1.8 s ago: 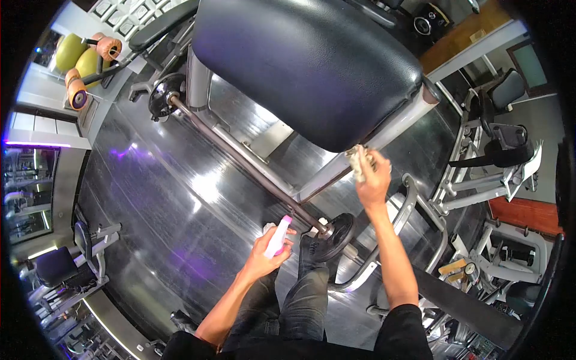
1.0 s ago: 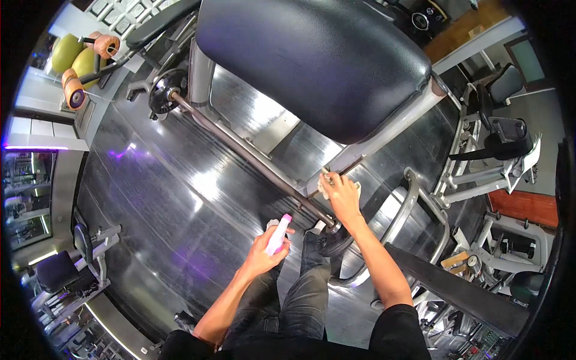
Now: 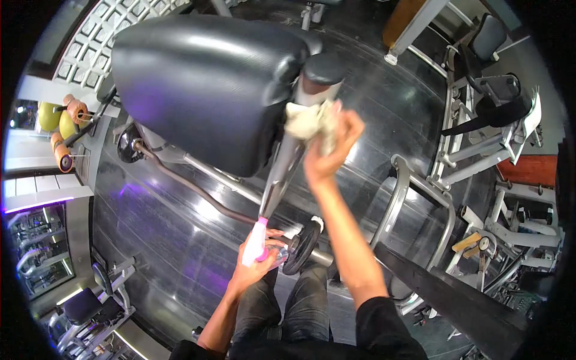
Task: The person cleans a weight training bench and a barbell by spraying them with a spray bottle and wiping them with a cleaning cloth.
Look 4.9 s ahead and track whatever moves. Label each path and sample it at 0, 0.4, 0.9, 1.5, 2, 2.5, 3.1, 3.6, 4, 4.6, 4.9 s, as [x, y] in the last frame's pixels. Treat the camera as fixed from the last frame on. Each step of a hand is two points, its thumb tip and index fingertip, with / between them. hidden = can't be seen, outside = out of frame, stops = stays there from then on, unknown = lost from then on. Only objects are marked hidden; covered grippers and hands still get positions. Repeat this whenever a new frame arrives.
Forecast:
pink and white spray bottle: [260, 246] [268, 233] [274, 228] [260, 240] [243, 252] [233, 263] [290, 289] [311, 273] [309, 271] [292, 287] [292, 285]
beige cleaning cloth: [311, 122] [302, 166] [292, 181] [342, 89] [289, 198] [313, 168] [342, 263] [344, 273] [337, 266] [323, 242] [319, 240]
left hand: [277, 252]/[275, 234] [284, 237]/[281, 219] [291, 233]/[287, 214] [275, 244]/[271, 227] [255, 258]/[251, 240] [244, 273]/[244, 256] [296, 298]/[297, 289] [315, 279]/[310, 273] [315, 278]/[310, 268] [298, 294]/[297, 286] [298, 291]/[297, 283]
right hand: [317, 139]/[328, 110] [310, 148]/[311, 142] [291, 178]/[297, 172] [330, 107]/[343, 87] [300, 171]/[286, 171] [308, 170]/[318, 168] [358, 257]/[349, 250] [356, 269]/[350, 264] [344, 264]/[346, 255] [320, 258]/[322, 245] [318, 246]/[321, 244]

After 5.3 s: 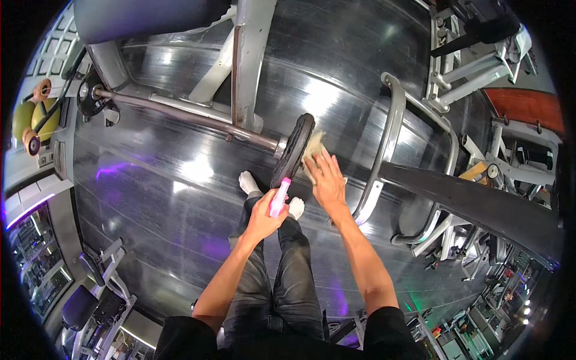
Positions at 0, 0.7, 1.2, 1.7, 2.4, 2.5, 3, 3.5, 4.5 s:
pink and white spray bottle: [279, 199] [280, 199] [280, 199] [280, 198] [251, 174] [249, 172] [214, 164] [191, 174] [187, 181]
beige cleaning cloth: [313, 151] [315, 154] [331, 158] [317, 157] [294, 236] [285, 237] [249, 177] [258, 148] [266, 146]
left hand: [286, 206]/[284, 195] [288, 207]/[288, 193] [288, 206]/[287, 193] [289, 207]/[288, 193] [258, 178]/[256, 170] [255, 176]/[253, 169] [221, 168]/[222, 157] [198, 178]/[199, 166] [195, 186]/[194, 174]
right hand: [318, 174]/[308, 156] [319, 174]/[311, 152] [316, 146]/[319, 152] [322, 183]/[313, 161] [316, 235]/[306, 226] [308, 240]/[298, 232] [256, 182]/[263, 172] [256, 124]/[265, 132] [254, 127]/[261, 137]

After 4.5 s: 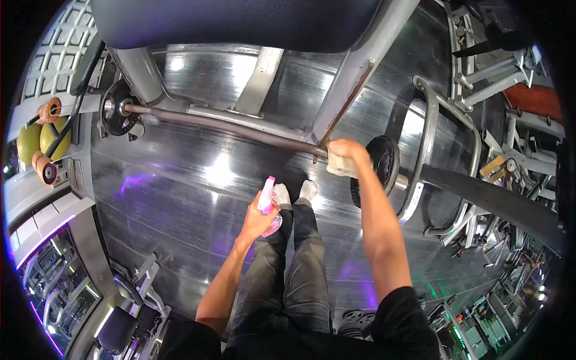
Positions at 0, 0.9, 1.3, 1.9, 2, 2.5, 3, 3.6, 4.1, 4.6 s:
pink and white spray bottle: [268, 204] [267, 207] [241, 203] [209, 191] [216, 193] [222, 192] [219, 195] [202, 191] [185, 204] [179, 196]
beige cleaning cloth: [340, 163] [330, 163] [316, 156] [329, 180] [316, 162] [306, 170] [304, 169] [267, 140] [193, 125] [284, 155]
left hand: [277, 208]/[275, 196] [279, 209]/[275, 196] [253, 207]/[250, 193] [221, 196]/[219, 182] [227, 198]/[225, 184] [233, 199]/[232, 186] [229, 201]/[228, 186] [211, 196]/[210, 183] [193, 206]/[191, 194] [187, 201]/[185, 188]
right hand: [329, 144]/[334, 153] [325, 178]/[328, 160] [302, 163]/[307, 146] [340, 174]/[350, 167] [313, 160]/[329, 150] [299, 165]/[309, 142] [306, 172]/[312, 152] [268, 146]/[266, 124] [199, 125]/[195, 105] [294, 155]/[285, 133]

